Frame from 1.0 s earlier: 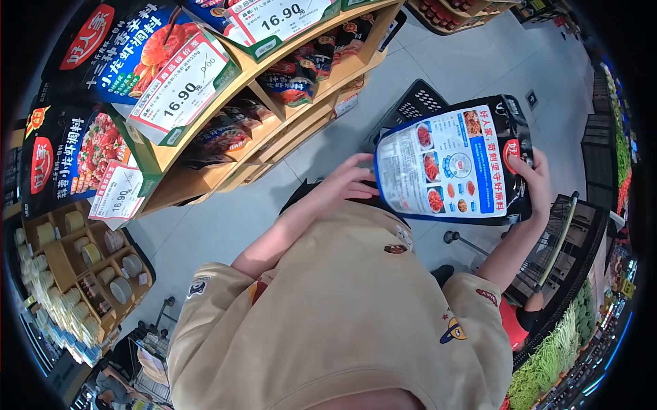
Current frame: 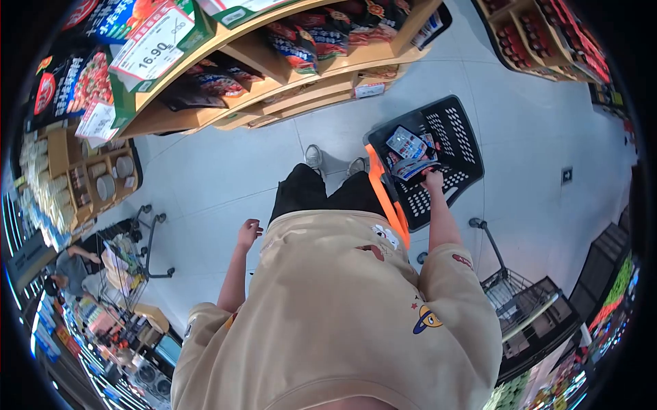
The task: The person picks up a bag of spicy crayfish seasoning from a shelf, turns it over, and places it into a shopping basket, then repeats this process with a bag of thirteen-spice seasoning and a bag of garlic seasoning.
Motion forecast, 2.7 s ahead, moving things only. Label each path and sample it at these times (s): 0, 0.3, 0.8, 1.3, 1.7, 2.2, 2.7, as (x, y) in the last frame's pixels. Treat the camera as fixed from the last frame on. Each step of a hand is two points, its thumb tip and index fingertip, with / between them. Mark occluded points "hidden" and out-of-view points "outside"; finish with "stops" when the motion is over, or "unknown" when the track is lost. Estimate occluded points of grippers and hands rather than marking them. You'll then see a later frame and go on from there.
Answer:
blue and black spicy crayfish seasoning bag: (415, 166) (414, 154) (394, 152) (394, 152) (394, 152) hidden hidden
thirteen-spice crayfish seasoning bag with green bottom: (295, 47) (295, 47) (295, 47) (294, 48) (309, 58) (327, 133) (335, 147)
left hand: (257, 222)/(259, 221) (266, 237)/(268, 234) (275, 236)/(277, 233) (274, 233)/(275, 230) (276, 243)/(277, 240) (263, 189)/(272, 171) (288, 182)/(313, 173)
right hand: (425, 171)/(425, 175) (424, 159)/(426, 161) (421, 118)/(418, 118) (308, 59)/(317, 49) (316, 69)/(317, 71) (370, 115)/(354, 116) (396, 125)/(367, 128)

